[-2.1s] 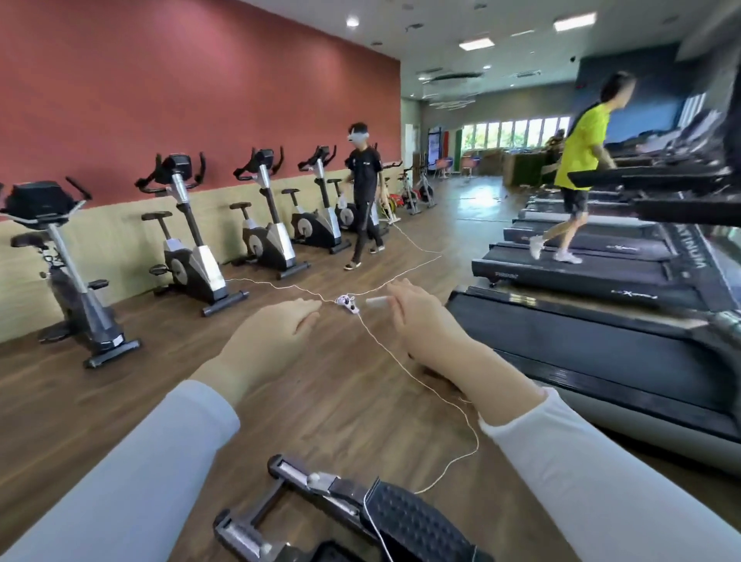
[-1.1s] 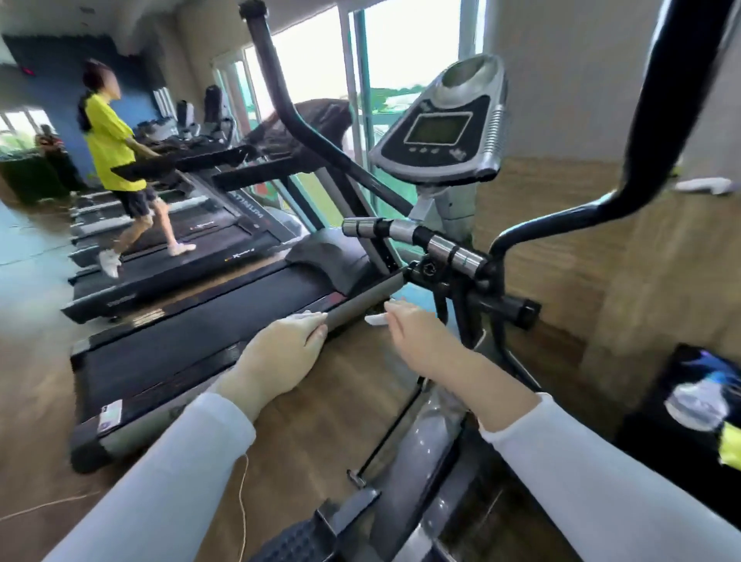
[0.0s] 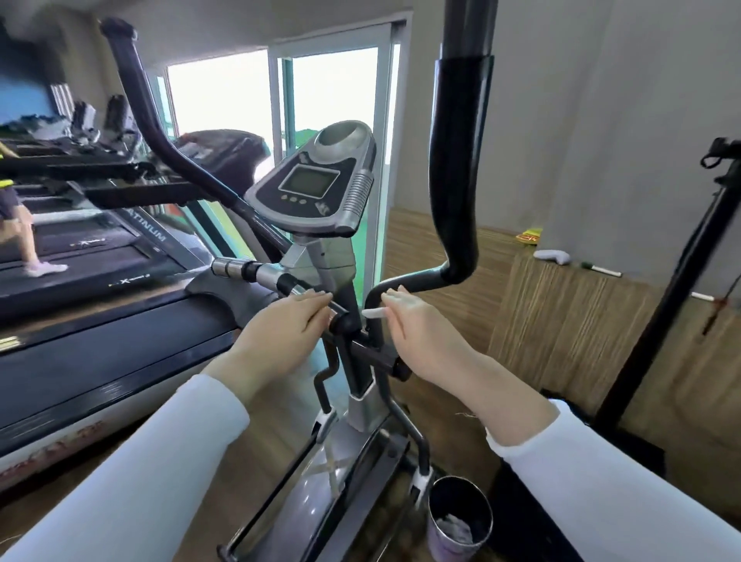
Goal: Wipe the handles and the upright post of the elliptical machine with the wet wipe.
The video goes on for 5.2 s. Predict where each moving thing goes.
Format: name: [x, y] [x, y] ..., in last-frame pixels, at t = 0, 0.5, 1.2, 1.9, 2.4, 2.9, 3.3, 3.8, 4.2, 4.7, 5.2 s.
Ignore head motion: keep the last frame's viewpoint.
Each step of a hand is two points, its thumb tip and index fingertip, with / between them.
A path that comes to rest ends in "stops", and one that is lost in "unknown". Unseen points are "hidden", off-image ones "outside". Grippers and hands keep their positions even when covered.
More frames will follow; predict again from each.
white wet wipe: [374, 313] [365, 275] [380, 249] [457, 178] [482, 203] [449, 256] [427, 270] [404, 275] [379, 279] stops
left hand: [326, 305]/[333, 290] [333, 259]/[346, 245] [355, 221]/[371, 203] [388, 196]/[404, 183] [388, 201]/[403, 198] [385, 201]/[401, 202] [385, 202]/[399, 205] [357, 215]/[374, 203] [340, 221]/[353, 197] stops
right hand: [391, 309]/[385, 301] [375, 274]/[380, 257] [386, 251]/[390, 219] [424, 230]/[435, 211] [444, 252]/[454, 244] [428, 268]/[432, 260] [433, 271]/[437, 257] [407, 272]/[413, 264] [377, 282]/[387, 266] [394, 281]/[393, 273] [390, 283]/[393, 271]

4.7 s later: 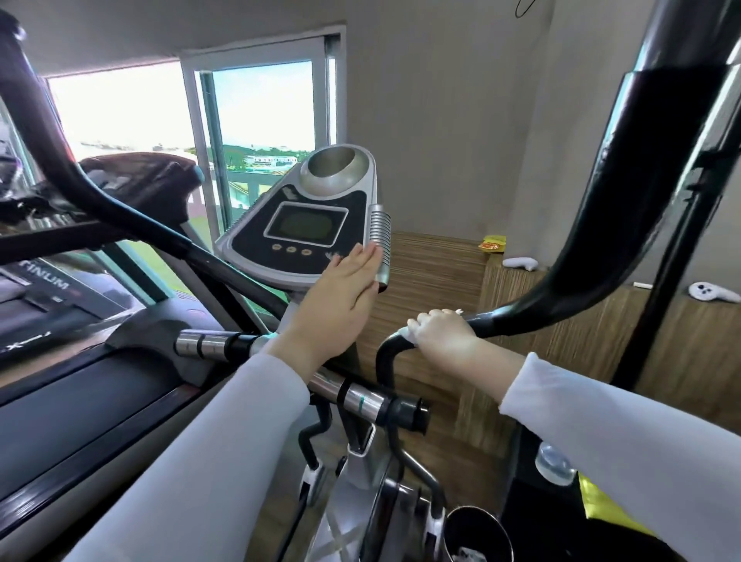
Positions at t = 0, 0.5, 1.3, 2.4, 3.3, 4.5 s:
white wet wipe: [408, 333] [406, 332] [411, 328] hidden hidden [586, 107]
left hand: [372, 277]/[379, 242] [368, 275]/[379, 244] [368, 275]/[377, 242] [437, 274]/[440, 236] [414, 258]/[410, 226] [559, 253]/[599, 212]
right hand: [423, 333]/[416, 322] [417, 336]/[415, 318] [411, 344]/[420, 320] [537, 326]/[543, 299] [555, 319]/[570, 295] [595, 89]/[614, 81]

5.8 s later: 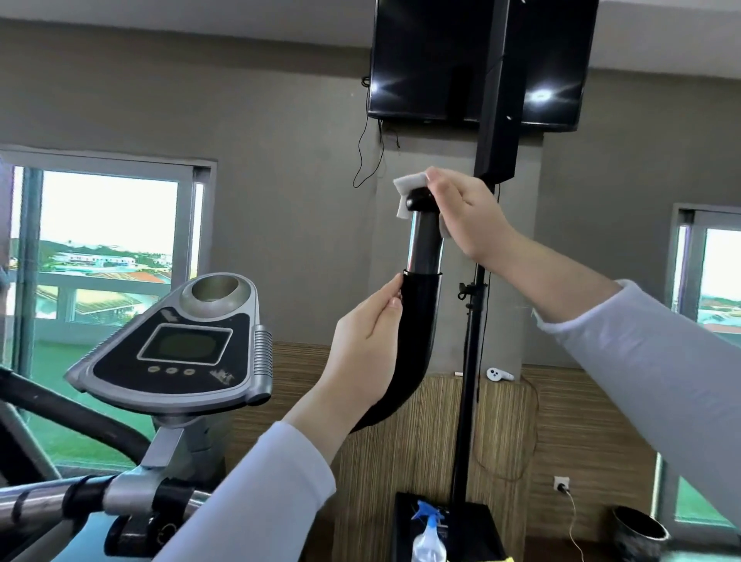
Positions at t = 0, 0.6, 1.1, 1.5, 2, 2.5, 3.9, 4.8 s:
white wet wipe: [409, 189] [417, 258] [423, 254] [414, 300] [420, 311] [414, 338] [388, 406] [413, 405]
left hand: [390, 301]/[405, 277] [418, 179]/[439, 170] [410, 194]/[443, 184] [406, 200]/[437, 186] [415, 218]/[433, 184] [418, 284]/[441, 262] [406, 365]/[434, 335] [400, 400]/[418, 361]
right hand: [431, 171]/[402, 192] [413, 257]/[435, 235] [403, 249]/[429, 252] [393, 290]/[424, 293] [384, 304]/[414, 308] [382, 328]/[415, 321] [368, 389]/[385, 391] [403, 418]/[404, 428]

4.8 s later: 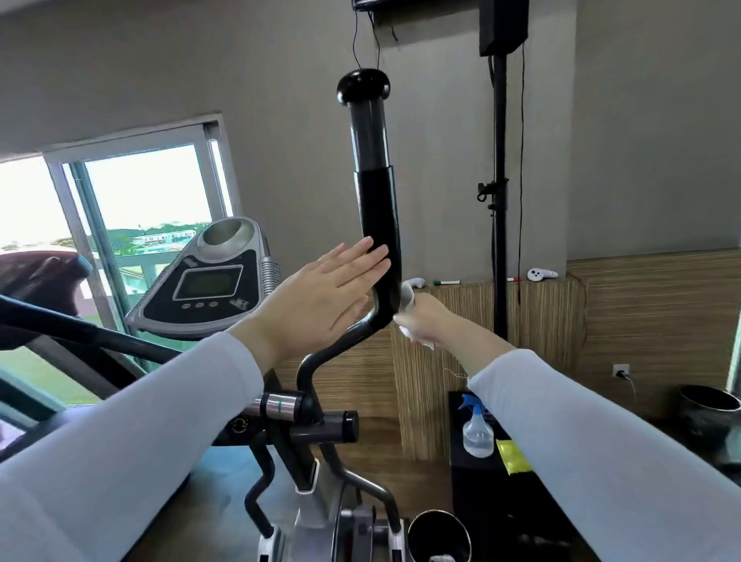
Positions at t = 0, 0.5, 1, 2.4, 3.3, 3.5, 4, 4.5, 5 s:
white wet wipe: [408, 304] [437, 273] [427, 390] hidden [311, 376] [323, 352] [315, 356] [305, 355] [298, 361]
left hand: [365, 293]/[384, 258] [353, 311]/[351, 257] [306, 478]/[299, 406] [246, 488]/[241, 454] [255, 425]/[241, 407] [252, 423]/[239, 405] [254, 415]/[241, 426] [250, 417]/[246, 439] [250, 415]/[242, 426]
right hand: [400, 316]/[401, 324] [415, 280]/[418, 275] [419, 377]/[410, 400] [339, 405]/[335, 406] [318, 381]/[314, 377] [327, 359]/[326, 350] [296, 380]/[305, 353] [306, 362]/[309, 347] [301, 364]/[309, 353]

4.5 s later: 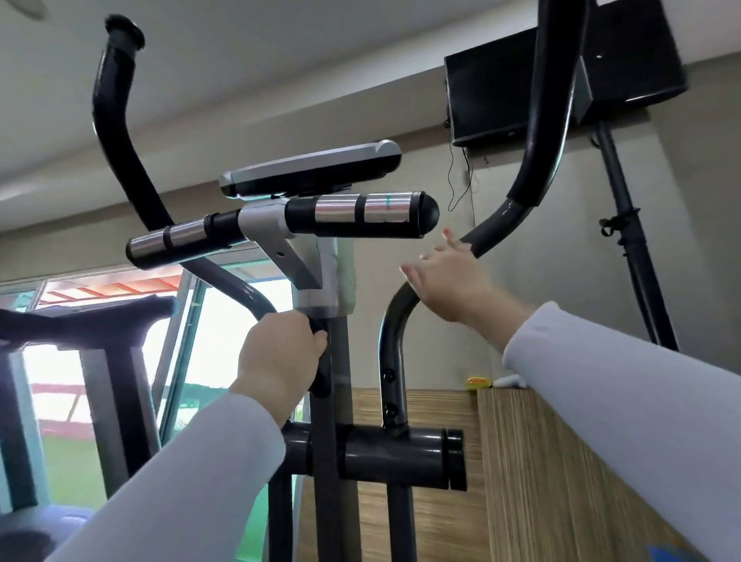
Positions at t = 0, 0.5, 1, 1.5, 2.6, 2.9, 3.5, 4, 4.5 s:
white wet wipe: [408, 271] [394, 284] [397, 279] hidden [389, 293] [387, 328] [394, 408] [392, 428] [392, 447]
right hand: [409, 269]/[412, 271] [400, 279]/[411, 281] [403, 277]/[411, 279] [389, 298]/[397, 299] [392, 285]/[407, 282] [371, 371]/[381, 365] [369, 448]/[366, 431] [308, 462]/[350, 434] [365, 502]/[341, 457]

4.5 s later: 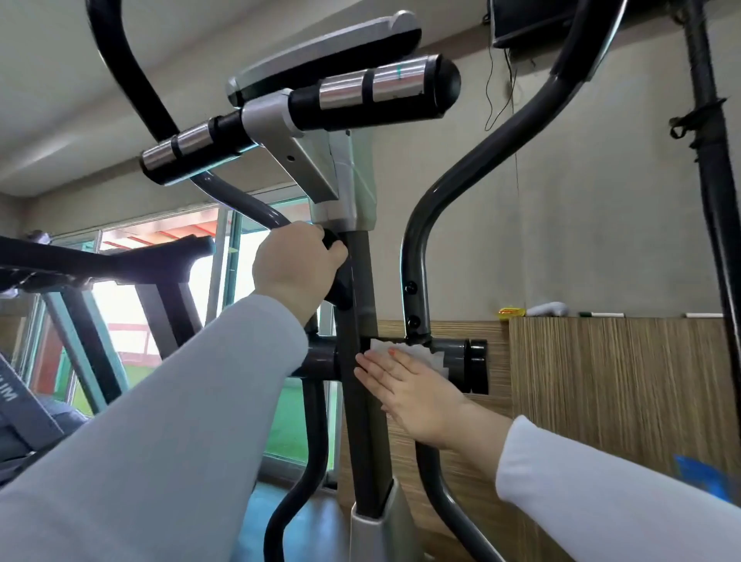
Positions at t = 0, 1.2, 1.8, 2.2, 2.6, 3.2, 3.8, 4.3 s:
white wet wipe: [415, 356] hidden [425, 264] [423, 254] [500, 133] [502, 136] [504, 139] [410, 272]
left hand: [334, 236]/[320, 249] [331, 239]/[317, 260] [333, 237]/[323, 255] [332, 237]/[320, 255] [334, 237]/[318, 256] [334, 234]/[322, 250] [333, 236]/[320, 256] [332, 236]/[316, 221]
right hand: [389, 402]/[365, 364] [448, 337]/[446, 349] [412, 261]/[410, 270] [407, 233]/[409, 260] [533, 61]/[540, 99] [386, 218]/[407, 238] [522, 47]/[554, 83] [383, 217]/[408, 242]

